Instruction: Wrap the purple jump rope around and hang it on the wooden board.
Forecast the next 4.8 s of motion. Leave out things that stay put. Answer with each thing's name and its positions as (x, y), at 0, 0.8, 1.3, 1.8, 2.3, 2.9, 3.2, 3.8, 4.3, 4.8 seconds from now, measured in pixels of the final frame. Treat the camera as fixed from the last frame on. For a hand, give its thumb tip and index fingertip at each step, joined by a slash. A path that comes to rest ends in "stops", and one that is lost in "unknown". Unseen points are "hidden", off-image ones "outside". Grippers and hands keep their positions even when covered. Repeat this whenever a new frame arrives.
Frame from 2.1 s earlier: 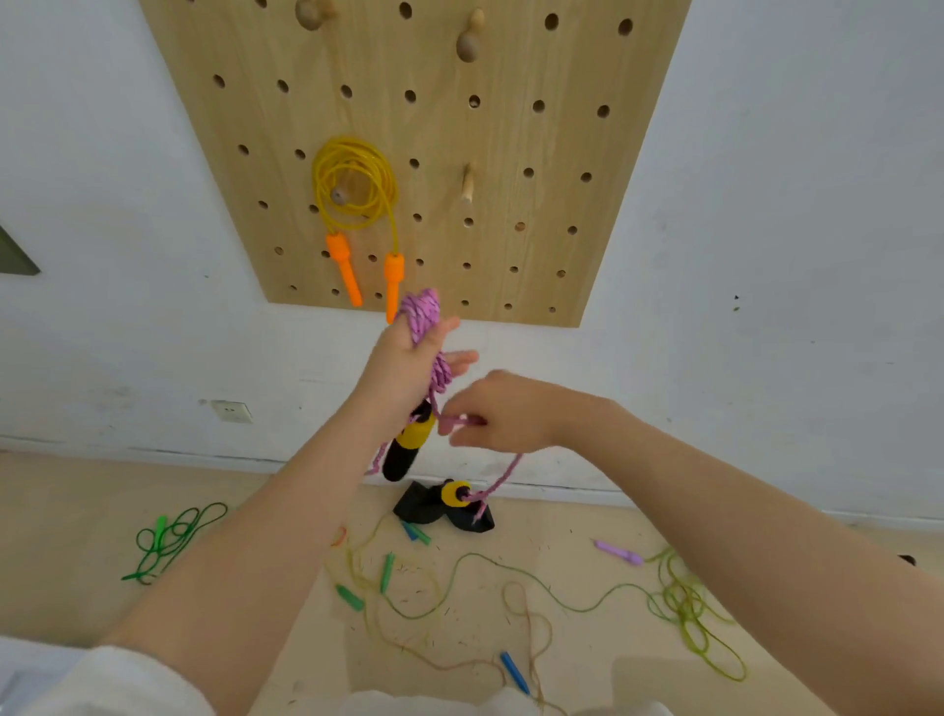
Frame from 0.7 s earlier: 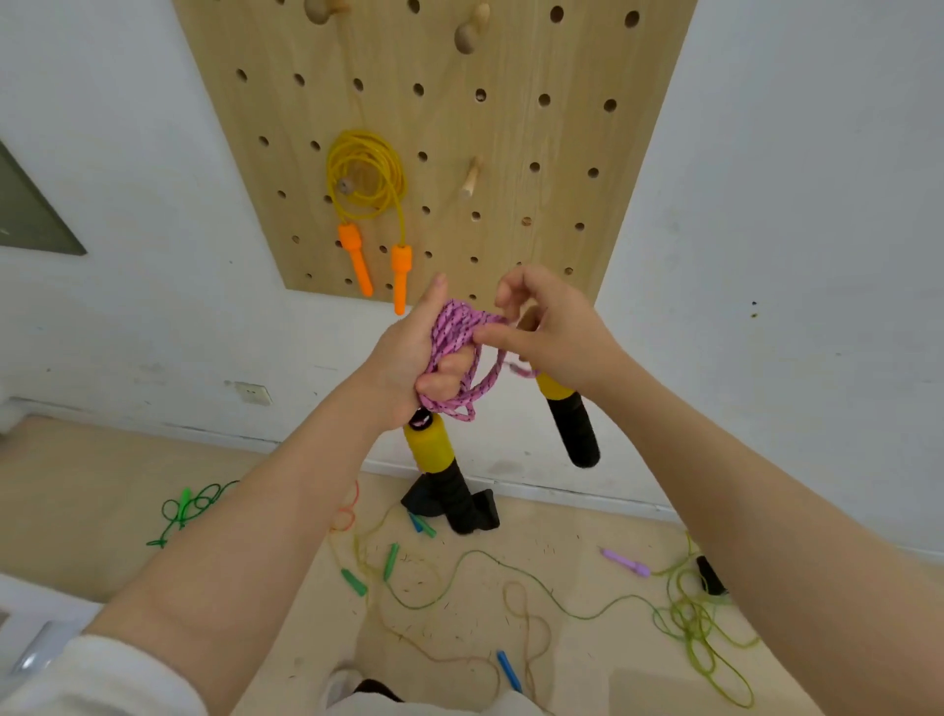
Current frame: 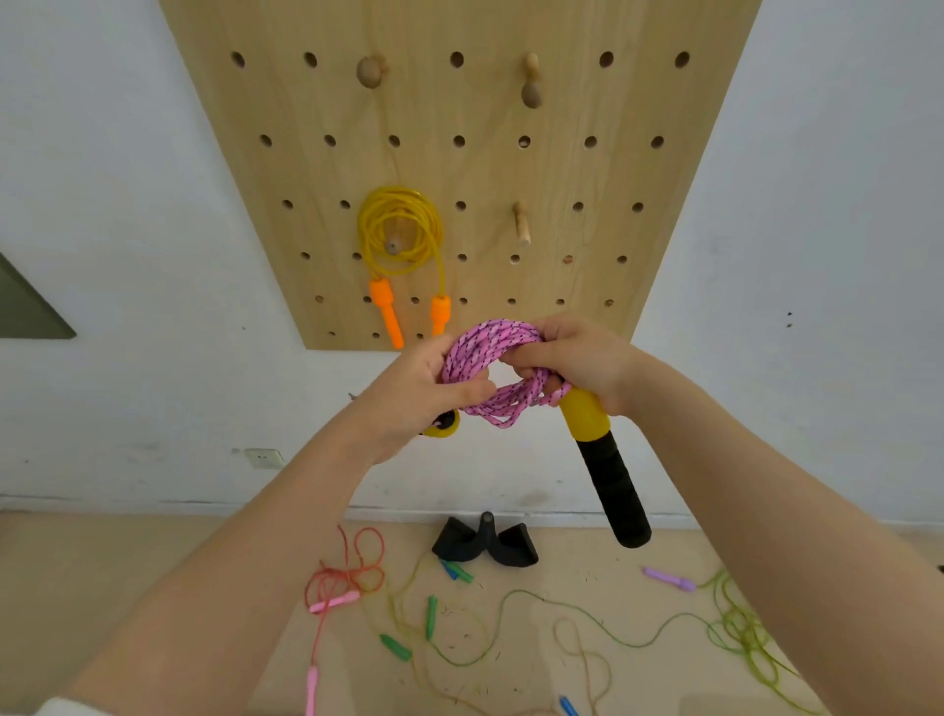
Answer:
purple jump rope with yellow-black handles: (494, 362) (397, 385) (374, 437) (335, 480) (337, 406) (358, 374) (384, 391) (385, 440) (409, 417) (419, 406)
left hand: (494, 384)/(502, 348) (383, 351)/(372, 360) (374, 401)/(371, 410) (352, 442)/(369, 446) (333, 371)/(356, 365) (353, 339)/(378, 332) (371, 339)/(400, 333) (372, 398)/(390, 407) (390, 360)/(394, 380) (399, 369)/(401, 379)
right hand: (502, 358)/(526, 370) (428, 325)/(440, 334) (382, 303)/(393, 323) (328, 342)/(346, 335) (337, 388)/(339, 357) (384, 358)/(385, 309) (370, 345)/(371, 353) (377, 432)/(372, 439) (403, 418)/(396, 412) (382, 378)/(387, 394)

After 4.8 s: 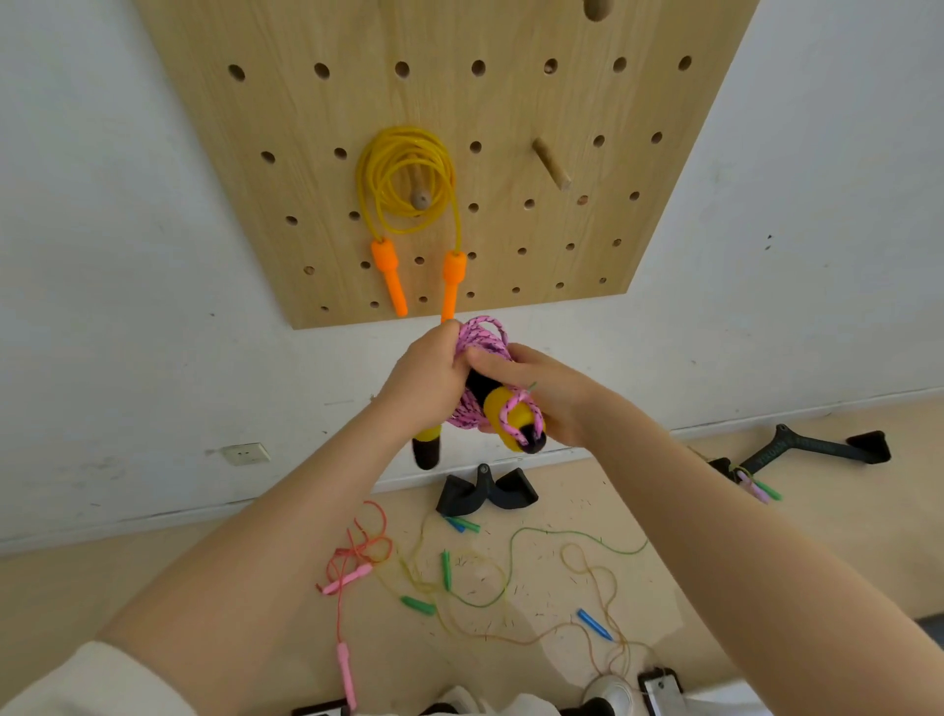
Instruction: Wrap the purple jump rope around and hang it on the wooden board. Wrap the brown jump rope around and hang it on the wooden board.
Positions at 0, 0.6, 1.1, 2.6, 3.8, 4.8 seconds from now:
purple jump rope with yellow-black handles: (481, 376) (507, 379) (529, 373) (554, 211) (541, 197) (541, 197)
left hand: (469, 340)/(466, 350) (509, 335)/(504, 345) (524, 336)/(526, 344) (548, 185)/(538, 167) (559, 366)/(564, 372) (564, 586)/(561, 584)
right hand: (465, 353)/(459, 370) (502, 362)/(519, 356) (532, 352)/(526, 348) (569, 187)/(566, 174) (618, 351)/(613, 362) (592, 618)/(595, 613)

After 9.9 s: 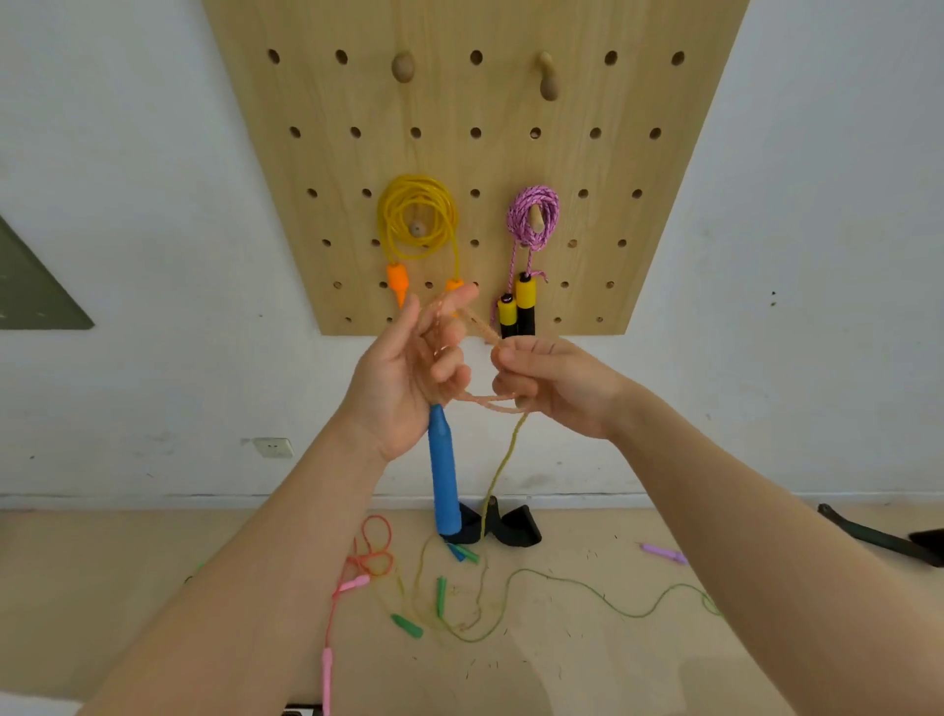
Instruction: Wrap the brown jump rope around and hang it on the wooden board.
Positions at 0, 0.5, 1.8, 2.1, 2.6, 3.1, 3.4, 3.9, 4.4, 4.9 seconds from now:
brown jump rope with blue handles: (479, 396) (460, 387) (499, 352) (533, 344) (564, 313) (454, 316) (447, 356) (463, 369) (440, 365) (477, 369)
left hand: (415, 291)/(480, 298) (431, 294)/(481, 289) (443, 279)/(457, 335) (512, 272)/(564, 268) (525, 247)/(559, 312) (425, 221)/(440, 192) (448, 290)/(447, 264) (477, 299)/(470, 333) (446, 311)/(471, 319) (485, 281)/(467, 335)
right hand: (492, 353)/(499, 368) (482, 329)/(464, 347) (526, 333)/(531, 335) (542, 311)/(547, 330) (606, 233)/(619, 275) (545, 347)/(536, 367) (473, 381)/(466, 387) (490, 305)/(495, 322) (481, 378)/(476, 386) (483, 321)/(485, 344)

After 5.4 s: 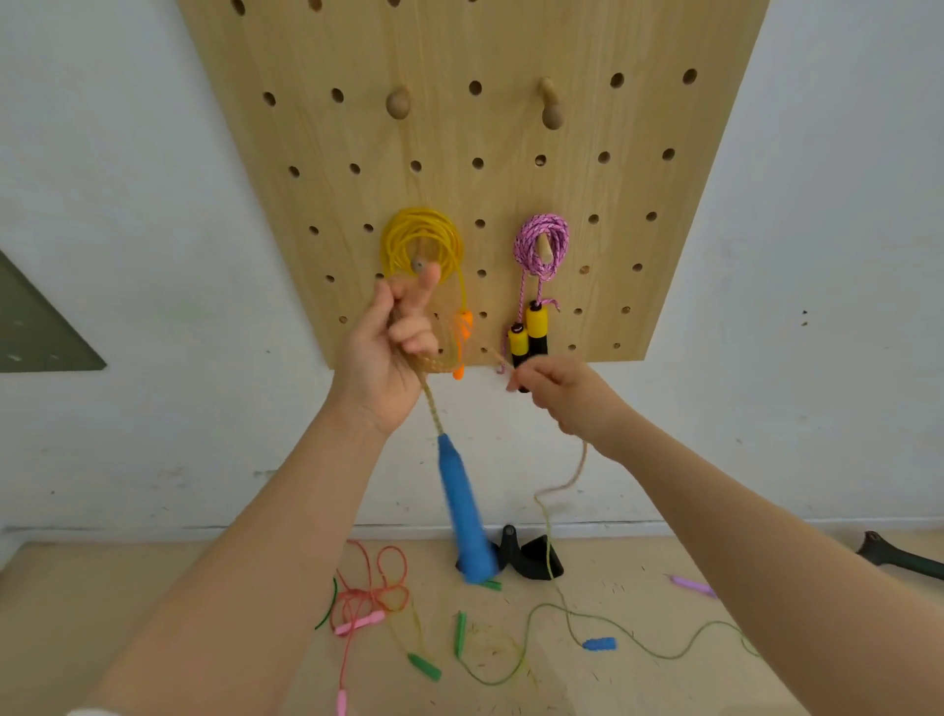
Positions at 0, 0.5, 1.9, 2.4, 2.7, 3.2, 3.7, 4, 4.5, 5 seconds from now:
brown jump rope with blue handles: (425, 369) (453, 396) (624, 385) (697, 389) (731, 403) (742, 377) (684, 402) (776, 378) (698, 384) (753, 390)
left hand: (392, 281)/(409, 292) (464, 347)/(496, 358) (642, 307)/(641, 368) (661, 298)/(714, 361) (712, 297)/(755, 385) (738, 303)/(755, 345) (680, 359)/(685, 376) (770, 295)/(804, 338) (697, 313)/(705, 327) (774, 289)/(772, 363)
right hand: (520, 370)/(507, 390) (474, 345)/(476, 352) (664, 331)/(681, 345) (701, 371)/(691, 345) (717, 365)/(713, 364) (781, 344)/(779, 364) (745, 376)/(737, 386) (758, 343)/(757, 369) (738, 390)/(729, 396) (739, 364)/(736, 344)

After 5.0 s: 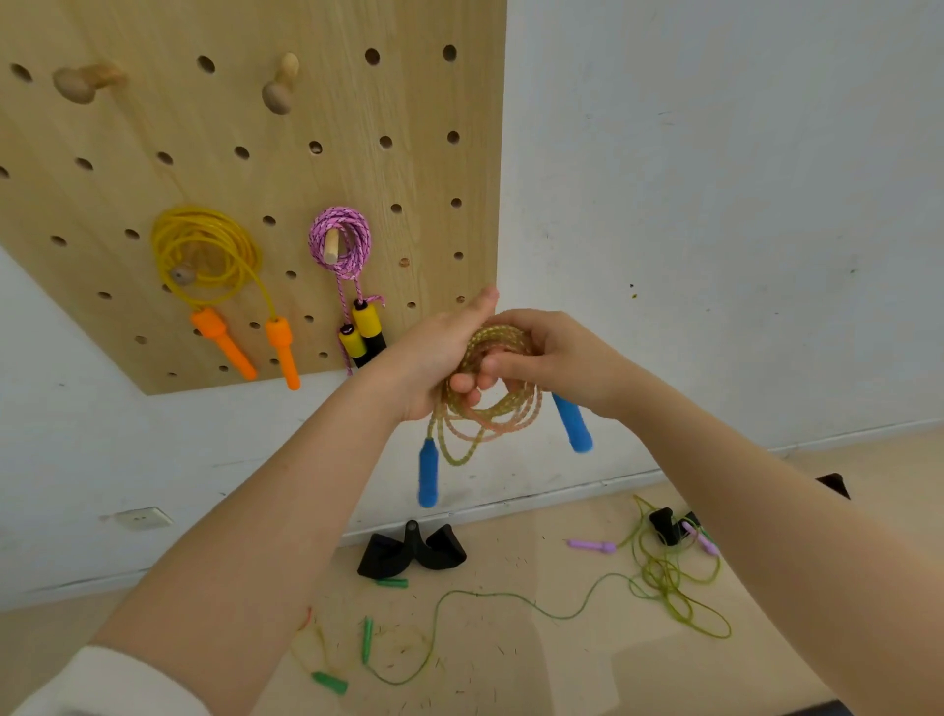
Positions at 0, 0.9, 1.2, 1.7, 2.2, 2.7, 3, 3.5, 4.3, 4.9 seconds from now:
brown jump rope with blue handles: (490, 391) (478, 370) (411, 394) (348, 445) (228, 432) (180, 340) (207, 350) (281, 201) (303, 84) (282, 91)
left hand: (504, 284)/(505, 362) (439, 297)/(467, 298) (430, 344)/(415, 368) (348, 378)/(367, 410) (221, 358)/(257, 377) (137, 265)/(130, 318) (223, 258)/(205, 311) (269, 179)/(264, 142) (276, 71)/(263, 65) (298, 130)/(207, 55)
right hand: (477, 365)/(467, 345) (487, 387)/(477, 369) (505, 397)/(510, 411) (347, 363)/(345, 356) (219, 387)/(251, 350) (213, 345)/(253, 383) (218, 288)/(240, 260) (283, 157)/(291, 136) (317, 63)/(333, 47) (311, 117)/(338, 13)

